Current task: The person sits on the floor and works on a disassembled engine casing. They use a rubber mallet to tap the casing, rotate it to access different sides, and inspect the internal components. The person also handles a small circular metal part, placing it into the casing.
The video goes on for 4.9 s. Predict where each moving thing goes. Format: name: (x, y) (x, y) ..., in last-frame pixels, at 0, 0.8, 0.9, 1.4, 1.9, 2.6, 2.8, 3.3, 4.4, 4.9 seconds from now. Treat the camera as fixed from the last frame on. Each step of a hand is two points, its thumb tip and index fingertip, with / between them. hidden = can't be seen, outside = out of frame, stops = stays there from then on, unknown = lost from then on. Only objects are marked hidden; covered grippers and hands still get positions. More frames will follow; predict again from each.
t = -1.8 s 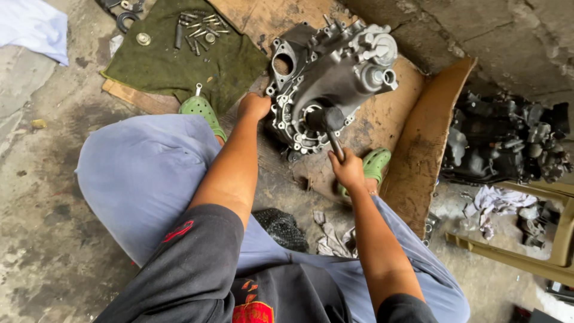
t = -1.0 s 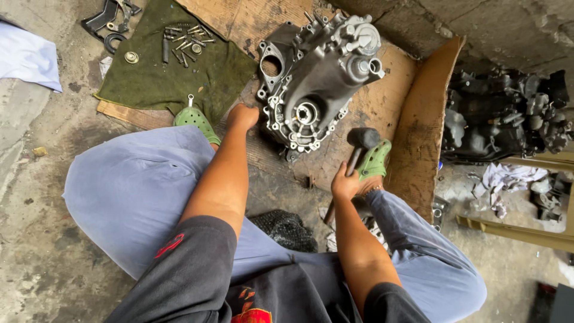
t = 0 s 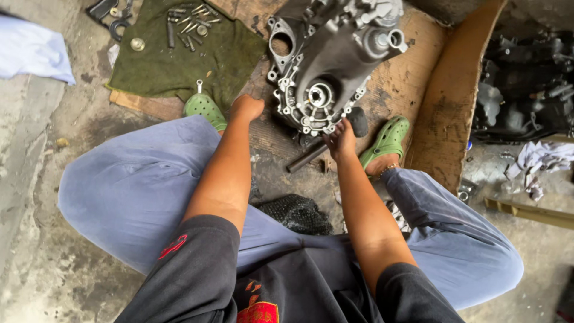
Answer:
silver aluminium engine casing: (330, 61) (330, 61) (330, 61) (330, 61) (330, 61) (330, 61) (330, 61) (334, 54) (321, 32) outside
left hand: (267, 97)/(253, 100) (262, 89)/(255, 98) (260, 93)/(255, 102) (261, 102)/(260, 110) (270, 109)/(263, 118) (284, 145)/(280, 148) (284, 141)/(279, 144) (292, 135)/(295, 140) (246, 123)/(254, 126) outside/(198, 20)
right hand: (341, 102)/(333, 109) (316, 140)/(314, 146) (301, 144)/(304, 149) (282, 134)/(319, 140) (296, 141)/(305, 137) (310, 161)/(301, 161) (321, 154)/(314, 151) (377, 99)/(374, 100) outside outside

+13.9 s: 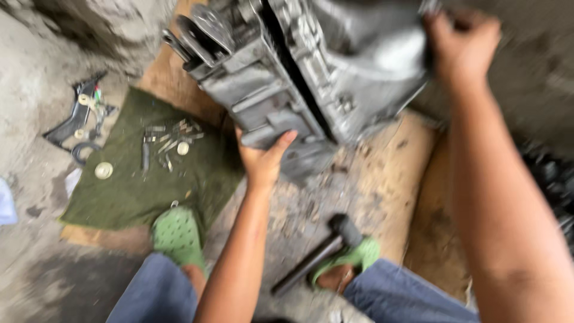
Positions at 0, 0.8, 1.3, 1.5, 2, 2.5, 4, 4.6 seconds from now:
silver aluminium engine casing: (300, 76) (333, 71) (344, 85) (343, 85) (347, 78) (344, 69) (327, 79) (321, 77)
left hand: (293, 134)/(257, 108) (306, 106)/(276, 75) (318, 117)/(290, 75) (315, 119)/(286, 77) (319, 115)/(287, 73) (312, 112)/(279, 75) (306, 122)/(270, 86) (304, 120)/(257, 83)

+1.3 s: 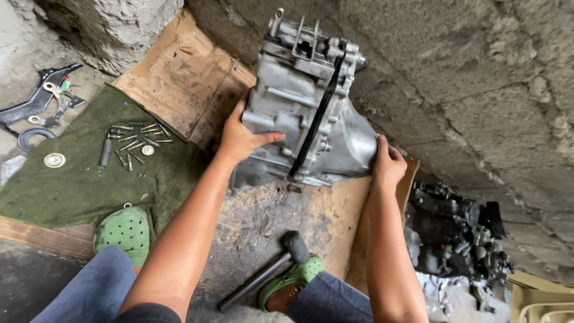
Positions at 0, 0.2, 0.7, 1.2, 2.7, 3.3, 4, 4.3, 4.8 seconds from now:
silver aluminium engine casing: (305, 117) (304, 116) (307, 111) (306, 104) (292, 109) (287, 106) (274, 129) (268, 141) (270, 169)
left hand: (282, 136)/(262, 100) (279, 138)/(259, 101) (282, 135)/(260, 98) (278, 131)/(253, 98) (272, 139)/(244, 105) (270, 137)/(233, 101) (166, 96)/(187, 87) (157, 135)/(184, 122) (156, 210)/(192, 187)
right hand: (382, 137)/(383, 144) (382, 137)/(383, 144) (385, 128)/(385, 136) (385, 120)/(386, 128) (381, 104)/(390, 115) (378, 92)/(392, 101) (371, 96)/(384, 98) (364, 106)/(373, 104) (333, 121)/(347, 113)

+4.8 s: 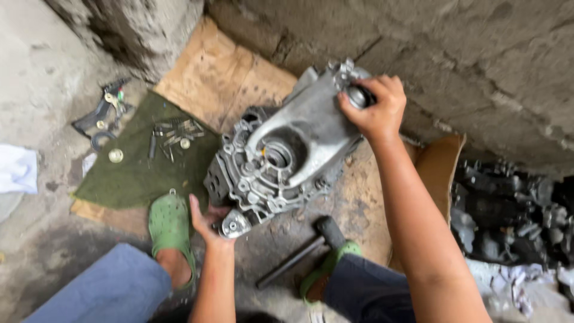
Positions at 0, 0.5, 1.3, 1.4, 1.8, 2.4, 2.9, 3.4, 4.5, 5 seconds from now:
silver aluminium engine casing: (287, 151) (295, 180) (331, 186) (332, 187) (332, 186) (335, 187) (337, 189) (331, 189) (323, 185) (318, 183)
left hand: (190, 195)/(221, 175) (184, 178)/(181, 168) (316, 143)/(308, 130) (316, 144)/(308, 131) (310, 142)/(305, 130) (312, 138)/(307, 126) (313, 138)/(310, 127) (312, 136)/(309, 126) (314, 146)/(318, 130) (311, 145)/(317, 128)
right hand: (343, 94)/(357, 83) (316, 150)/(327, 134) (340, 169)/(348, 173) (340, 171)/(347, 174) (340, 170)/(347, 172) (344, 169)/(349, 171) (349, 170)/(353, 172) (345, 170)/(348, 171) (354, 177)/(347, 172) (347, 167)/(342, 171)

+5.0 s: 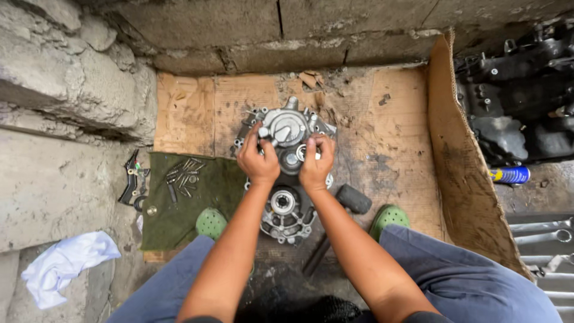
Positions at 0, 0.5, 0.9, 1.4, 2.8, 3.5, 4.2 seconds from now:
black rubber mallet: (342, 215) (342, 215) (342, 215) (342, 215) (438, 201) (494, 137) hidden
left hand: (261, 140)/(259, 122) (263, 140)/(259, 123) (266, 132)/(263, 124) (281, 106)/(273, 114) (271, 103)/(257, 121) (216, 154)/(206, 156) (233, 177)/(231, 172)
right hand: (309, 140)/(308, 146) (304, 142)/(308, 145) (316, 152)/(321, 146) (322, 221)/(309, 226) (446, 221)/(463, 220) (483, 154)/(492, 138) (283, 132)/(296, 110)

